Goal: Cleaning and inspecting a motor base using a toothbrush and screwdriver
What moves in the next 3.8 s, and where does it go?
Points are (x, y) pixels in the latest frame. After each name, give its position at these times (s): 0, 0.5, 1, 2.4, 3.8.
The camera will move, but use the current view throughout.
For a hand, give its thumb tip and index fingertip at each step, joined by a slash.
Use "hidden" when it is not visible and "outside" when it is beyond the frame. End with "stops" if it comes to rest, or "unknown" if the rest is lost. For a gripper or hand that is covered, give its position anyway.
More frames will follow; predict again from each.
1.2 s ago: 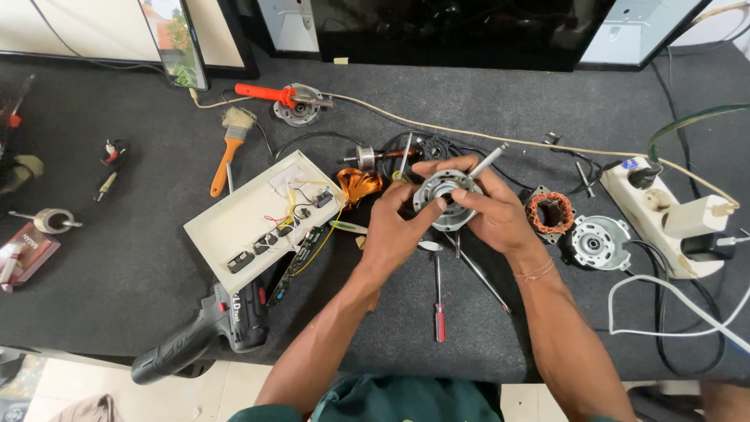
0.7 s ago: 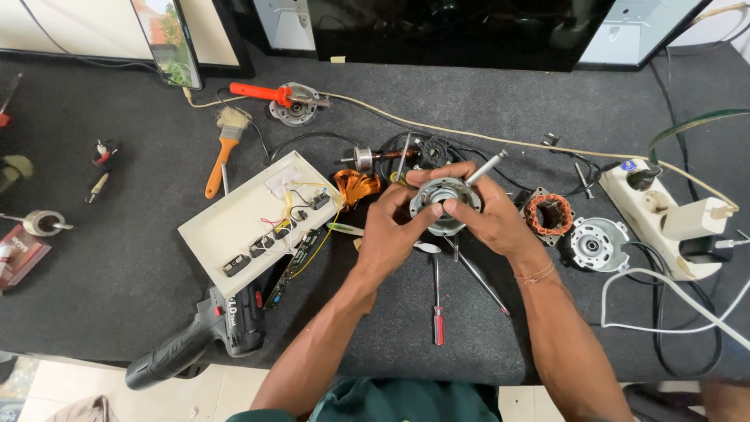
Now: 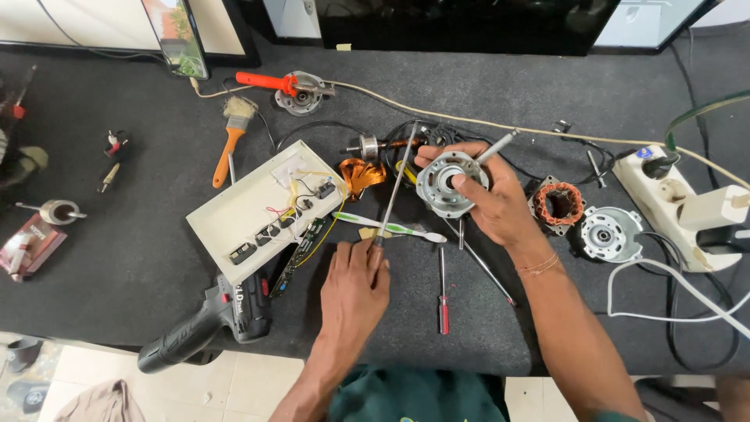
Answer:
silver motor base with protruding shaft: (451, 184) (444, 195) (440, 202) (432, 212) (467, 197)
long screwdriver with brown handle: (390, 209) (299, 194) (265, 204) (234, 283) (391, 218)
left hand: (383, 266)/(370, 243) (344, 226)/(378, 240) (373, 195)/(411, 231) (281, 278)/(339, 277) (398, 226)/(385, 210)
right hand: (451, 177)/(444, 152) (449, 182)/(431, 159) (453, 180)/(430, 166) (452, 178)/(423, 174) (454, 191)/(461, 162)

